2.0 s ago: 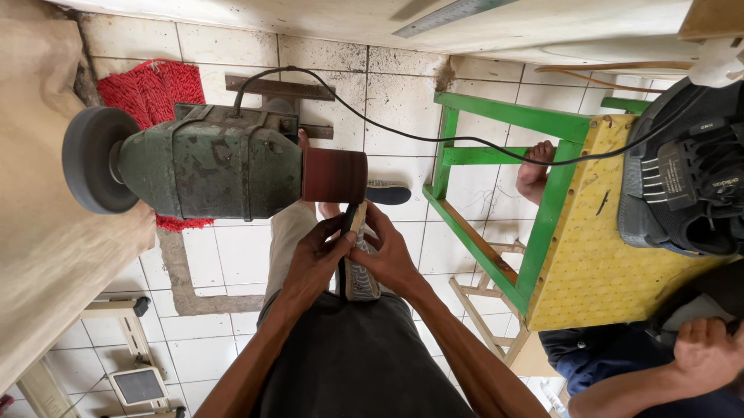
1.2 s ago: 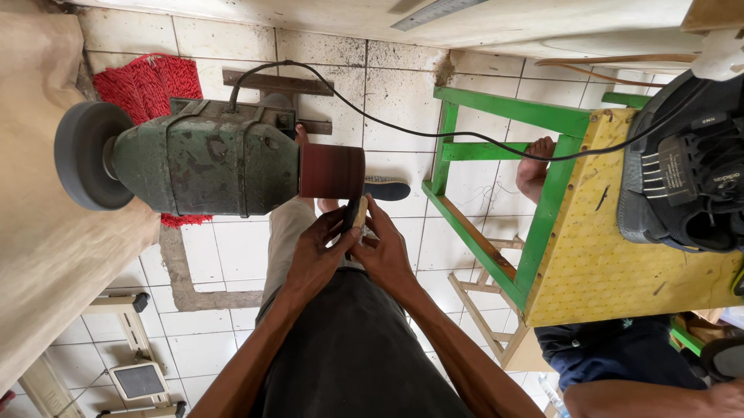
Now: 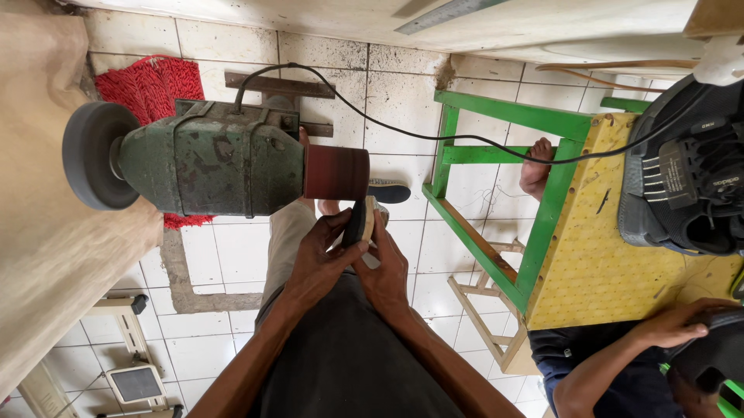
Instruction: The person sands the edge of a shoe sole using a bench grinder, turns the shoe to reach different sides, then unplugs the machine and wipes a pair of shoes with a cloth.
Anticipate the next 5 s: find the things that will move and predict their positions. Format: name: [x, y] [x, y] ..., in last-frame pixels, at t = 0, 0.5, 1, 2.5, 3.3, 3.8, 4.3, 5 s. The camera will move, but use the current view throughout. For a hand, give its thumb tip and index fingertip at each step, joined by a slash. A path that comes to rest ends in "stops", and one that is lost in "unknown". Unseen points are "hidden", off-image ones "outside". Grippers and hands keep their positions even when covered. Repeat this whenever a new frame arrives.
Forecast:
striped slip-on shoe with black sole: [363, 224] [362, 220] [363, 221] [360, 225] [367, 244] [365, 244] [364, 228] [358, 237]
left hand: [366, 246]/[354, 220] [365, 235]/[352, 212] [364, 250]/[351, 220] [357, 280]/[343, 247] [345, 293]/[338, 280] [355, 295]/[338, 279] [353, 272]/[335, 258] [347, 285]/[328, 272]
right hand: [353, 253]/[381, 216] [351, 244]/[377, 206] [351, 253]/[374, 218] [348, 281]/[373, 244] [349, 314]/[365, 286] [386, 217]/[381, 219] [382, 201]/[378, 205] [378, 207]/[373, 210]

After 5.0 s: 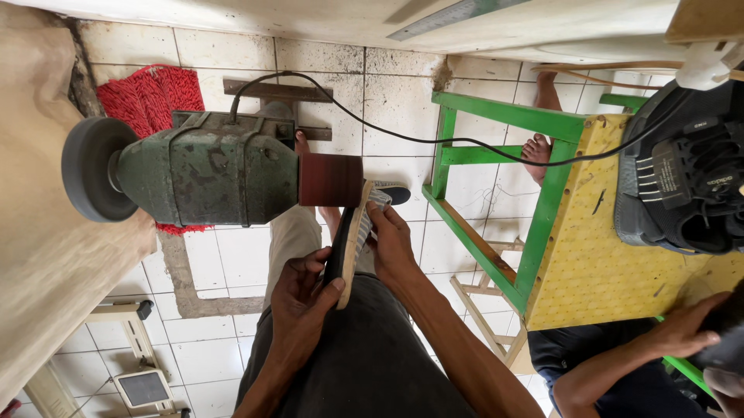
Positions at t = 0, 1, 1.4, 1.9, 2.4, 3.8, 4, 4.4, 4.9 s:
striped slip-on shoe with black sole: [352, 242] [381, 283] [401, 265] [335, 321] [313, 393] [239, 232] stops
striped slip-on shoe with black sole: [394, 194] [394, 194] [394, 194] [394, 194] [394, 194] [394, 194] [394, 194] [385, 197] [314, 272]
left hand: [340, 289]/[321, 277] [344, 369]/[330, 344] [297, 375]/[303, 351] outside outside [286, 333]/[269, 323] [288, 273]/[280, 271] [290, 250]/[289, 251] [292, 331]/[268, 313]
right hand: [371, 211]/[366, 215] [398, 264]/[388, 276] [423, 271]/[417, 278] [346, 369]/[331, 374] outside [351, 257]/[361, 248] [354, 239]/[363, 225] [351, 212]/[353, 194] [304, 274]/[312, 263]

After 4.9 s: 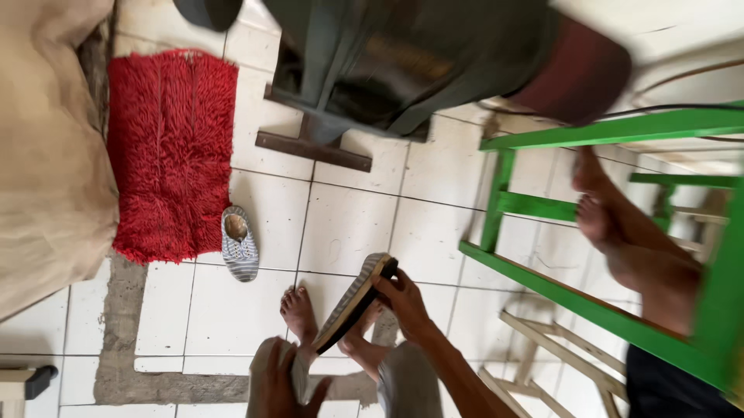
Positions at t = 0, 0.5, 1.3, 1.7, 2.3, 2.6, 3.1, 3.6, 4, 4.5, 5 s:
striped slip-on shoe with black sole: [356, 303] [502, 338] outside [663, 128] [649, 106] [647, 109] [676, 105] [683, 105] [636, 114] [679, 100] [727, 91]
left hand: [331, 389]/[296, 353] [465, 315]/[450, 310] outside/[602, 180] outside/[624, 144] outside/[605, 121] outside/[602, 118] outside/[618, 121] outside/[633, 115] outside/[579, 134] outside/[618, 122] outside/[669, 121]
right hand: [375, 285]/[377, 275] [578, 304]/[538, 308] [723, 68]/[635, 151] [578, 146]/[543, 173] [566, 124]/[537, 149] [561, 121]/[534, 145] [580, 120]/[548, 144] [581, 123]/[543, 151] [559, 125]/[534, 149] [582, 113]/[543, 142] [601, 120]/[559, 152]

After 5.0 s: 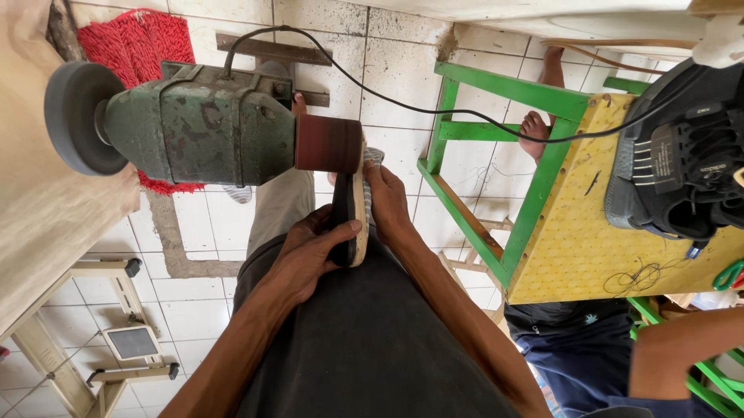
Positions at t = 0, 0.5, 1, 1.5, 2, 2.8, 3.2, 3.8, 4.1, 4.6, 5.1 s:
striped slip-on shoe with black sole: [353, 206] [353, 204] [356, 198] [356, 207] [353, 221] [353, 197] [354, 205] [353, 223] [355, 203] stops
left hand: [373, 225]/[339, 213] [370, 222]/[337, 209] [374, 213]/[340, 204] [374, 229]/[340, 215] [374, 249]/[336, 228] [369, 206]/[338, 201] [372, 220]/[339, 211] [371, 253]/[335, 231] [367, 221]/[343, 211] [365, 209]/[344, 205] [367, 218]/[341, 212]
right hand: [370, 170]/[362, 180] [370, 166]/[365, 172] [370, 162]/[363, 169] [370, 172]/[361, 184] [368, 184]/[362, 191] [370, 158]/[364, 166] [370, 166]/[364, 173] [368, 186]/[363, 192] [374, 164]/[374, 169] [373, 159]/[363, 176] [370, 165]/[361, 180]

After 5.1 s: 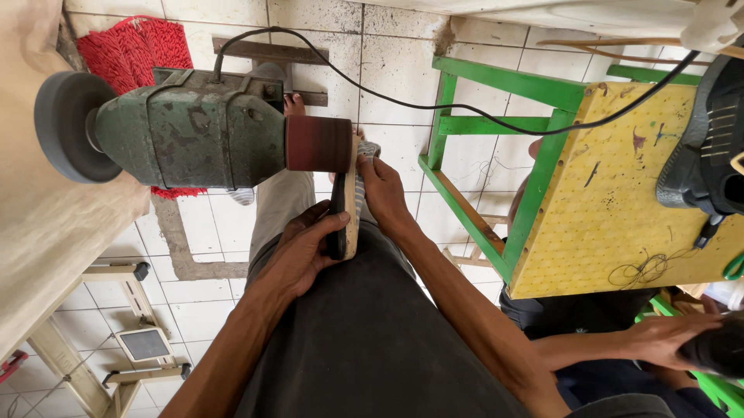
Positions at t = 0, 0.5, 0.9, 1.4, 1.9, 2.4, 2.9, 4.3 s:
striped slip-on shoe with black sole: [349, 200] [349, 211] [346, 226] [376, 252] [358, 263] [355, 240] [350, 223] [349, 241]
left hand: [357, 217]/[334, 210] [360, 233]/[334, 219] [356, 254]/[330, 233] [350, 306]/[353, 251] [356, 271]/[341, 226] [355, 230]/[335, 208] [351, 201]/[331, 188] [346, 236]/[327, 204]
right hand: [364, 163]/[355, 178] [362, 174]/[354, 184] [357, 186]/[354, 196] [392, 233]/[383, 244] [375, 233]/[372, 253] [365, 183]/[363, 188] [362, 163]/[359, 170] [363, 185]/[358, 191]

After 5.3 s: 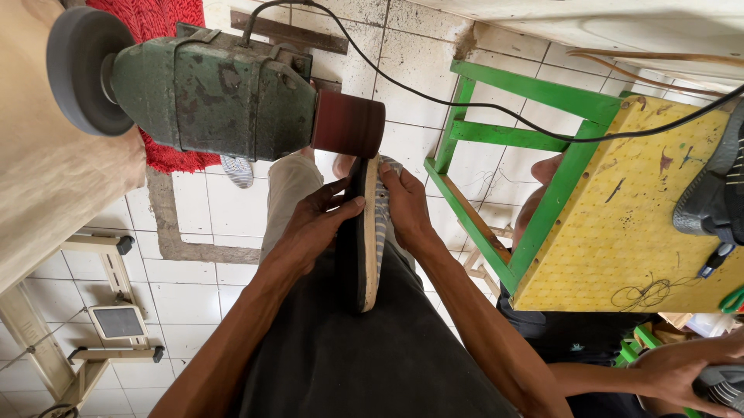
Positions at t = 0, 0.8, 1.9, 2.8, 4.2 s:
left hand: [376, 197]/[353, 187] [368, 215]/[355, 190] [363, 188]/[352, 179] [362, 190]/[352, 180] [356, 201]/[352, 179]
right hand: [386, 171]/[376, 179] [386, 182]/[375, 194] [382, 170]/[373, 187] [382, 172]/[375, 193] [381, 187]/[376, 213]

